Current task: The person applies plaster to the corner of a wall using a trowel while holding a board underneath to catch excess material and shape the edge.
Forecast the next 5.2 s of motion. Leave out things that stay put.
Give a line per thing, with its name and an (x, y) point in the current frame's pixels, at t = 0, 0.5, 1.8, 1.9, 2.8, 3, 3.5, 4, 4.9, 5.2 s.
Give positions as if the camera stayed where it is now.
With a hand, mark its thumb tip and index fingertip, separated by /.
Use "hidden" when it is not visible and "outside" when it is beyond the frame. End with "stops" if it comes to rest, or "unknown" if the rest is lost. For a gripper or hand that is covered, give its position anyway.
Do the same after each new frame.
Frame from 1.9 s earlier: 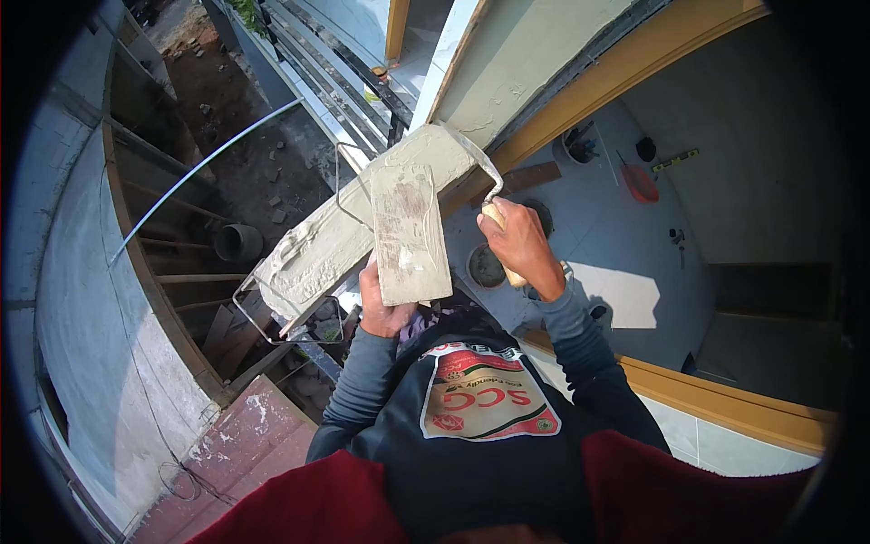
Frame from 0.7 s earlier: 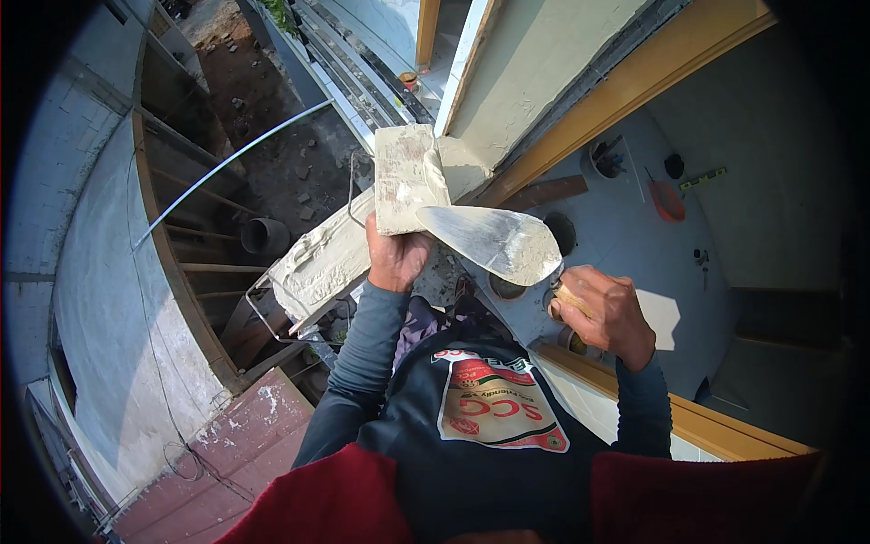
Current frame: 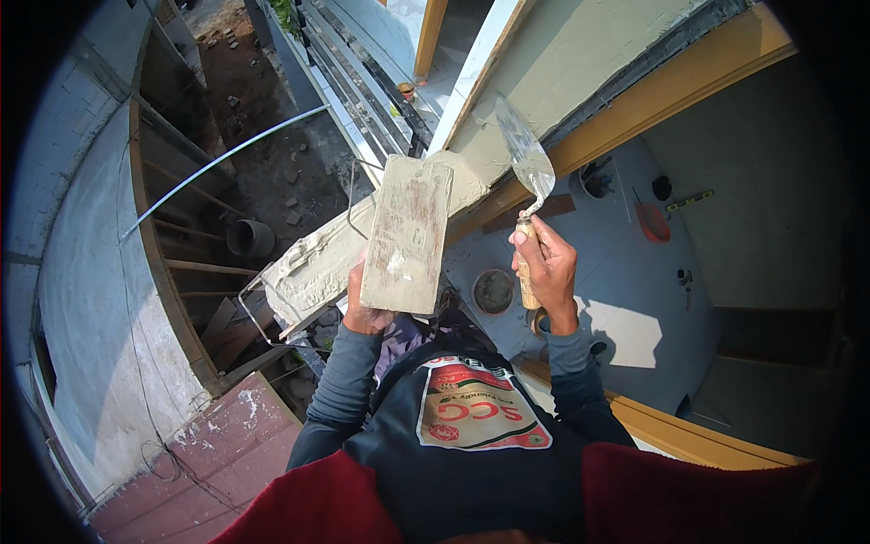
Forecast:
metal trowel with wooden handle: (533, 200) (529, 204) (505, 220) (515, 216) (509, 219) (509, 209) (577, 181) (600, 179) (572, 192) (611, 183)
right hand: (517, 236)/(517, 217) (513, 236)/(522, 232) (491, 246)/(492, 244) (501, 242)/(504, 236) (495, 248)/(501, 249) (495, 239)/(501, 247) (565, 220)/(562, 206) (588, 232)/(582, 205) (548, 232)/(546, 219) (594, 240)/(586, 208)

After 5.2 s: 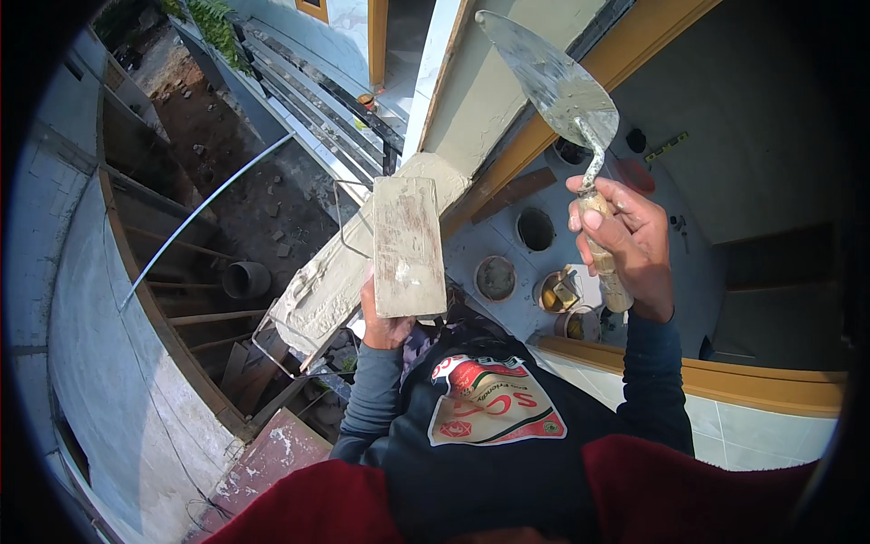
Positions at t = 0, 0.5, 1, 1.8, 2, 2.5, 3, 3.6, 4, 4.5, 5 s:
rectangular wooden plastering float: (408, 246) (391, 257) (418, 241) (353, 234) (360, 243) (377, 242) (387, 211) (385, 198) (413, 233) (397, 254) (394, 258)
metal trowel with wooden handle: (591, 154) (494, 219) (561, 174) (516, 245) (511, 240) (545, 185) (486, 231) (534, 240) (537, 164) (538, 163) (585, 129)
left hand: (374, 267)/(399, 245) (359, 283)/(381, 259) (383, 264)/(410, 243) (331, 255)/(357, 222) (337, 264)/(357, 232) (355, 264)/(377, 231) (372, 232)/(391, 201) (366, 230)/(387, 196) (376, 270)/(402, 234) (364, 289)/(385, 255) (363, 289)/(384, 260)
right hand: (587, 211)/(572, 182) (487, 245)/(495, 240) (558, 229)/(549, 212) (532, 255)/(516, 265) (522, 253)/(509, 261) (568, 228)/(538, 226) (504, 262)/(506, 243) (569, 262)/(570, 246) (532, 207)/(526, 197) (546, 189)/(527, 181) (589, 155)/(573, 148)

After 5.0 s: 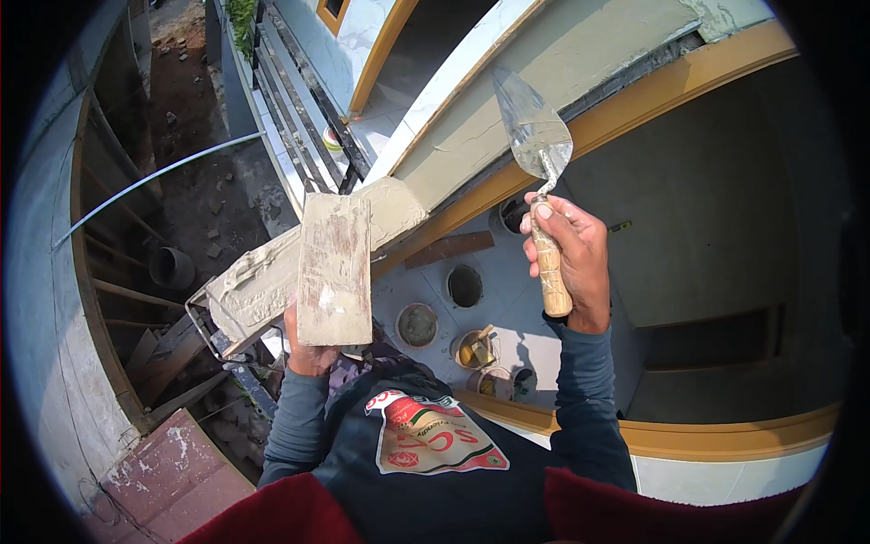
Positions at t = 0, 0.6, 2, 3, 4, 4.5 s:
metal trowel with wooden handle: (546, 184) (499, 208) (603, 126) (457, 231) (448, 233) (470, 254)
right hand: (545, 206)/(531, 200) (499, 229)/(484, 220) (615, 151)/(584, 136) (451, 251)/(443, 240) (435, 250)/(435, 261) (466, 268)/(464, 278)

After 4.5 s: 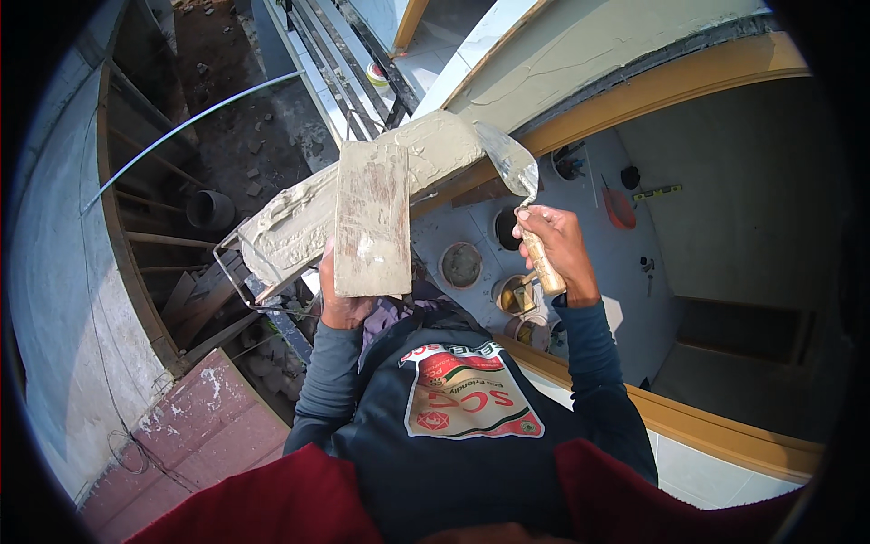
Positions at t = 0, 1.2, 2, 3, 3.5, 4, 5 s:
metal trowel with wooden handle: (526, 200) (542, 166) (509, 182) (545, 177) (505, 177) (554, 159) (503, 185)
right hand: (521, 214)/(518, 225) (525, 189)/(522, 196) (494, 204)/(496, 214) (532, 204)/(526, 204) (490, 199)/(491, 207) (546, 183)/(540, 187) (489, 206)/(489, 211)

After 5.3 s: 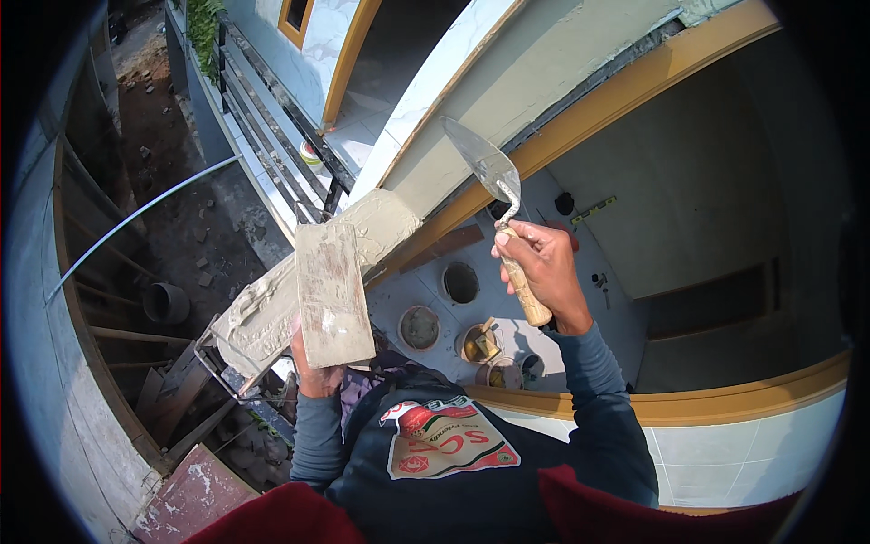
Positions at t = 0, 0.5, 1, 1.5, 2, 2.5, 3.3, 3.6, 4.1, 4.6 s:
metal trowel with wooden handle: (510, 209) (646, 118) (634, 120) (629, 127) (668, 71) (579, 55) (598, 65) (576, 59) (486, 172) (645, 81)
left hand: (304, 319)/(317, 294) (312, 301)/(331, 279) (290, 315)/(308, 293) (304, 305)/(317, 285) (295, 313)/(311, 292) (292, 312)/(309, 292) (289, 312)/(306, 291) (294, 311)/(309, 290) (294, 315)/(311, 292) (305, 305)/(323, 283)
right hand: (502, 237)/(495, 236) (636, 156)/(610, 130) (620, 149)/(593, 128) (639, 147)/(622, 165) (672, 91)/(637, 76) (574, 69)/(544, 58) (591, 86)/(560, 67) (572, 80)/(540, 66) (483, 199)/(464, 188) (660, 107)/(617, 89)

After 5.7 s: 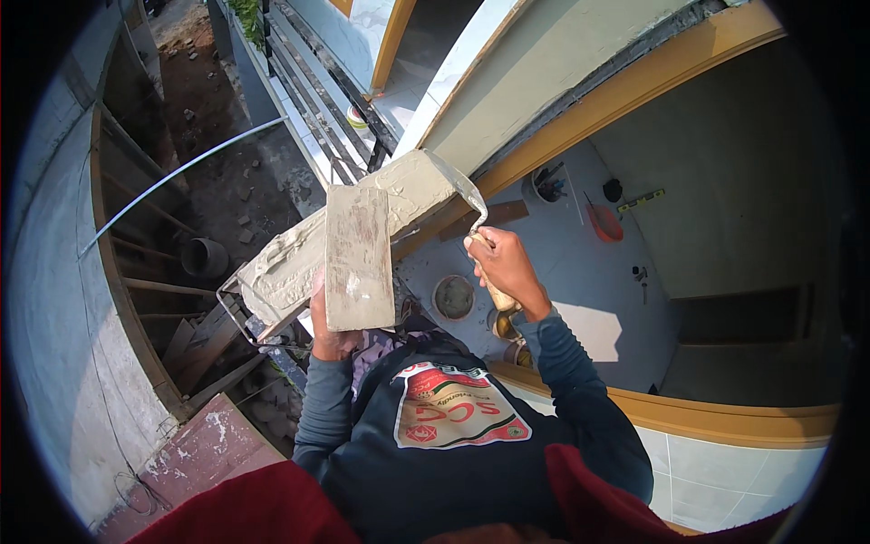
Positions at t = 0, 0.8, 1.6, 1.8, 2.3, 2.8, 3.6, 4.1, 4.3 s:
rectangular wooden plastering float: (359, 258) (369, 252) (390, 218) (419, 255) (320, 378) (313, 372) (302, 390) stops
metal trowel with wooden handle: (480, 219) (653, 108) (492, 272) (489, 252) (402, 303) (448, 243) (409, 254) (363, 247) (351, 262)
left hand: (324, 276)/(340, 251) (336, 269)/(355, 248) (370, 233)/(388, 214) (394, 270)/(409, 248) (315, 405)/(306, 376) (298, 392)/(295, 361) (289, 412)/(284, 375) (289, 421)/(287, 374) (288, 425)/(284, 376)
right hand: (470, 242)/(475, 252) (659, 134)/(635, 136) (507, 300)/(509, 281) (496, 285)/(498, 270) (424, 305)/(408, 319) (467, 241)/(445, 260) (419, 257)/(412, 274) (377, 223)/(370, 255) (363, 237)/(363, 269)

